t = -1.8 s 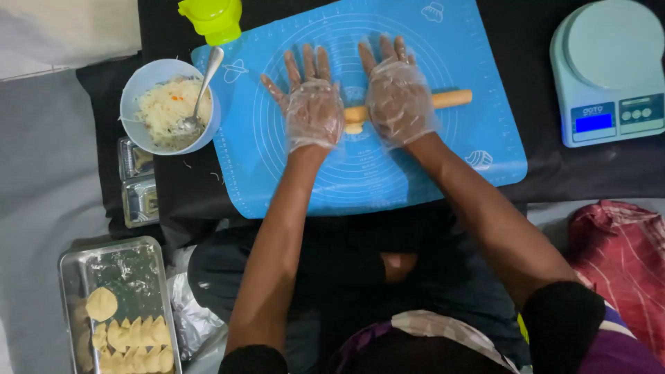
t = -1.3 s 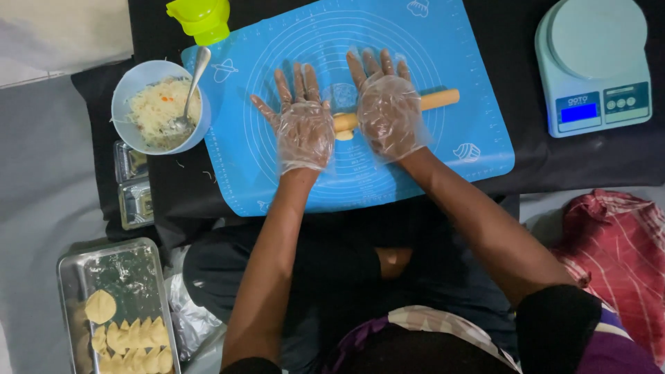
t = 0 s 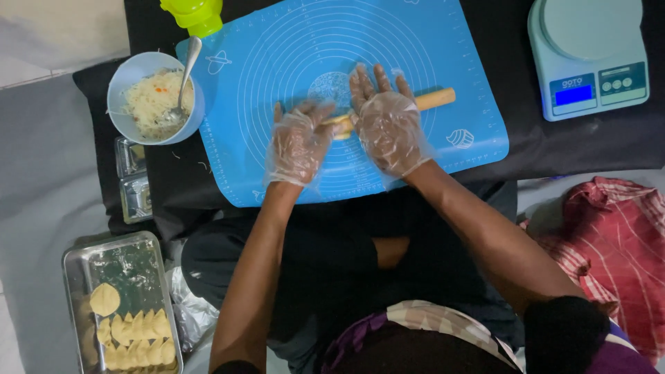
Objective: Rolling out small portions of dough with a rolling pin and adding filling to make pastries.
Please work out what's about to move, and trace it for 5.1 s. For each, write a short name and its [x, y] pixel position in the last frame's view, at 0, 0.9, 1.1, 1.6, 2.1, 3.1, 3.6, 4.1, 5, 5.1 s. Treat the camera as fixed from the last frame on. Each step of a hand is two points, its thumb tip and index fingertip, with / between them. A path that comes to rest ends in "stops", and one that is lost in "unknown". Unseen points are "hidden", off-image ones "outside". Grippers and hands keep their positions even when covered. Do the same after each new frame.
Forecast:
wooden rolling pin: [372, 115] [366, 90] [364, 81] [360, 78] [352, 97] [363, 119] [365, 123] [371, 150] [363, 111] [362, 103]
piece of pale dough: [342, 129] [328, 111] [330, 109] [329, 116] stops
left hand: [336, 126]/[336, 105] [351, 159]/[343, 130] [356, 159]/[348, 131] [309, 97]/[293, 66] [325, 78]/[306, 46] [333, 118]/[310, 83] [355, 140]/[318, 99] [358, 196]/[334, 148] [331, 90]/[300, 57] [326, 77]/[295, 45]
right hand: [355, 116]/[354, 76] [343, 68]/[350, 28] [334, 50]/[344, 8] [363, 95]/[354, 66] [330, 102]/[342, 98] [340, 119]/[343, 78] [350, 140]/[349, 95] [369, 175]/[357, 133] [343, 92]/[341, 52] [339, 80]/[337, 40]

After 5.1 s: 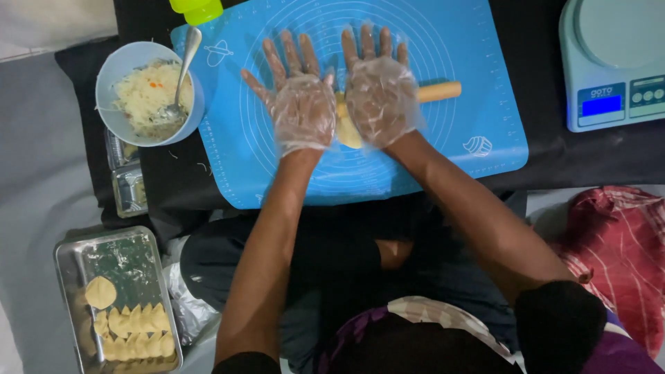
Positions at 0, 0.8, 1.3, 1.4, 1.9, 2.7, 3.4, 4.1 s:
wooden rolling pin: [374, 103] [365, 74] [367, 100] [369, 111] [371, 139] [434, 130] [473, 87] [473, 87]
piece of pale dough: [347, 121] [347, 121] [347, 121] [347, 121] [347, 121] [347, 121] [341, 142] [344, 139]
left hand: [334, 71]/[301, 35] [317, 29]/outside [325, 108]/[313, 63] [332, 127]/[320, 81] [331, 175]/[327, 126] [319, 162]/[290, 133] [325, 134]/[312, 117] [325, 133]/[314, 114]
right hand: [348, 75]/[348, 31] [336, 27]/outside [330, 109]/[350, 50] [328, 133]/[349, 67] [340, 191]/[348, 122] [412, 170]/[389, 139] [331, 110]/[316, 95] [347, 109]/[335, 100]

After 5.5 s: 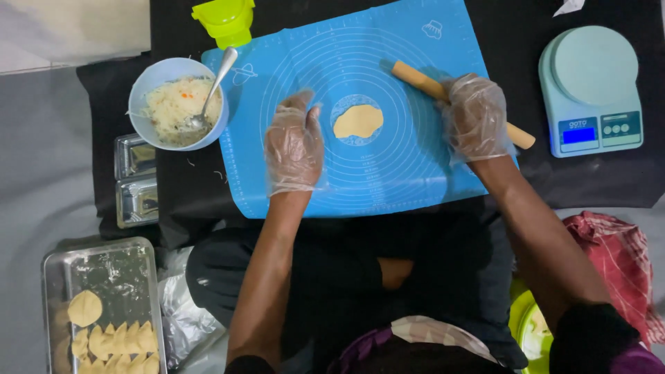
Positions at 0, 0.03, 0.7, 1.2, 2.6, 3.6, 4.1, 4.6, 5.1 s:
wooden rolling pin: [463, 105] [461, 104] [386, 122] [380, 101] [378, 111] [381, 131] [392, 130] [377, 108] [373, 86]
left hand: [323, 103]/[307, 101] [325, 101]/[312, 96] [376, 110]/[343, 83] [347, 69]/[324, 39] [346, 98]/[318, 66] [347, 141]/[329, 104] [344, 127]/[325, 96] [343, 81]/[314, 56] [329, 57]/[310, 32]
right hand: [433, 81]/[442, 58] [432, 83]/[441, 60] [390, 89]/[392, 58] [375, 51]/[372, 6] [371, 70]/[373, 43] [362, 142]/[377, 91] [377, 145]/[377, 116] [349, 87]/[343, 56] [359, 44]/[352, 2]

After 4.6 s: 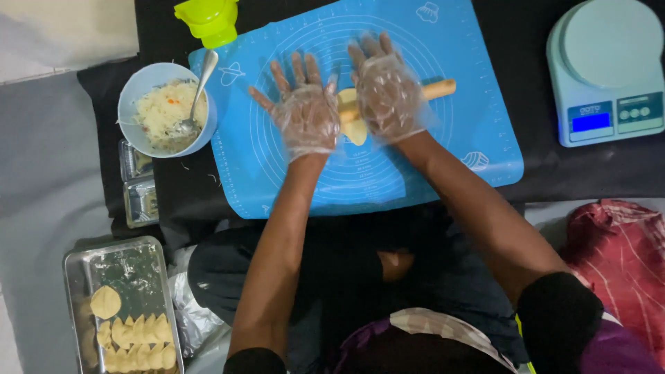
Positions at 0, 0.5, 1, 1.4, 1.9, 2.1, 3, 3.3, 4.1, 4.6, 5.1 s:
wooden rolling pin: [372, 106] [368, 84] [364, 74] [363, 86] [368, 109] [365, 89] [364, 109] [365, 121] [370, 141] [373, 121] [362, 115]
left hand: [336, 80]/[307, 54] [322, 54]/[303, 29] [315, 39]/[296, 14] [326, 67]/[301, 36] [337, 102]/[311, 71] [328, 62]/[304, 33] [336, 120]/[323, 85] [333, 141]/[327, 108] [327, 165]/[325, 132] [332, 152]/[327, 130] [333, 151]/[318, 119]
right hand: [342, 86]/[335, 54] [352, 40]/outside [353, 28]/outside [350, 48]/[350, 10] [355, 97]/[364, 52] [347, 51]/[355, 12] [342, 122]/[361, 71] [351, 152]/[358, 97] [380, 157]/[362, 134] [397, 126]/[383, 118] [328, 90]/[332, 45]

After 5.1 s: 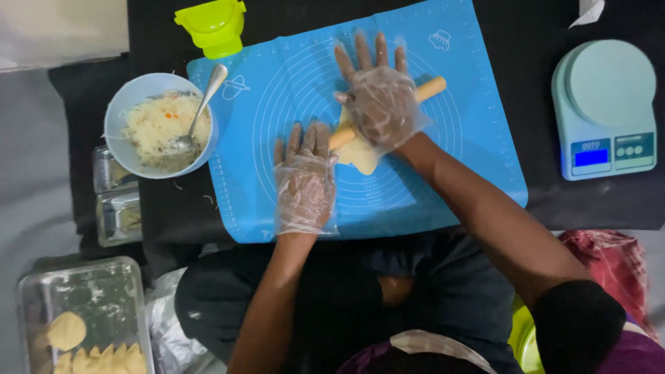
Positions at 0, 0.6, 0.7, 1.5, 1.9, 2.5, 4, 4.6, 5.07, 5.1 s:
wooden rolling pin: [367, 124] [352, 106] [353, 108] [354, 104] [348, 101] [398, 149] [347, 94] [399, 142] [405, 120] [405, 119]
piece of pale dough: [357, 140] [357, 140] [357, 140] [357, 140] [357, 140] [376, 163] [374, 131] stops
left hand: [335, 159]/[321, 125] [320, 145]/[303, 116] [323, 144]/[303, 120] [320, 139]/[304, 117] [319, 143]/[303, 115] [321, 136]/[307, 115] [327, 148]/[306, 112] [371, 108]/[359, 72] [392, 58]/[382, 7] [395, 55]/[384, 2]
right hand: [332, 95]/[338, 48] [310, 52]/[307, 25] [303, 60]/[309, 12] [311, 59]/[321, 6] [298, 51]/[309, 7] [377, 171]/[387, 106] [366, 92]/[367, 68] [399, 133]/[413, 102] [380, 104]/[404, 61] [380, 100]/[404, 59]

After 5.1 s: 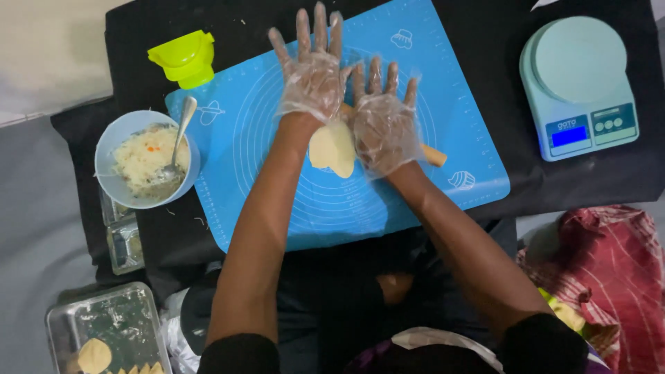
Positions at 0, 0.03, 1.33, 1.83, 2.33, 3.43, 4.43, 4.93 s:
wooden rolling pin: [369, 124] [369, 122] [387, 129] [410, 104] [343, 117] [380, 127] [344, 112] [365, 121]
left hand: [350, 63]/[332, 15] [353, 60]/[332, 10] [387, 44]/[374, 4] [350, 33]/[343, 4] [326, 161]/[307, 122] [378, 198]/[359, 164] [346, 166]/[301, 134] [368, 192]/[347, 156]
right hand: [341, 111]/[359, 66] [340, 107]/[359, 64] [373, 126]/[384, 82] [397, 107]/[393, 93] [333, 128]/[319, 119] [413, 156]/[378, 136] [344, 140]/[319, 107] [390, 139]/[363, 122]

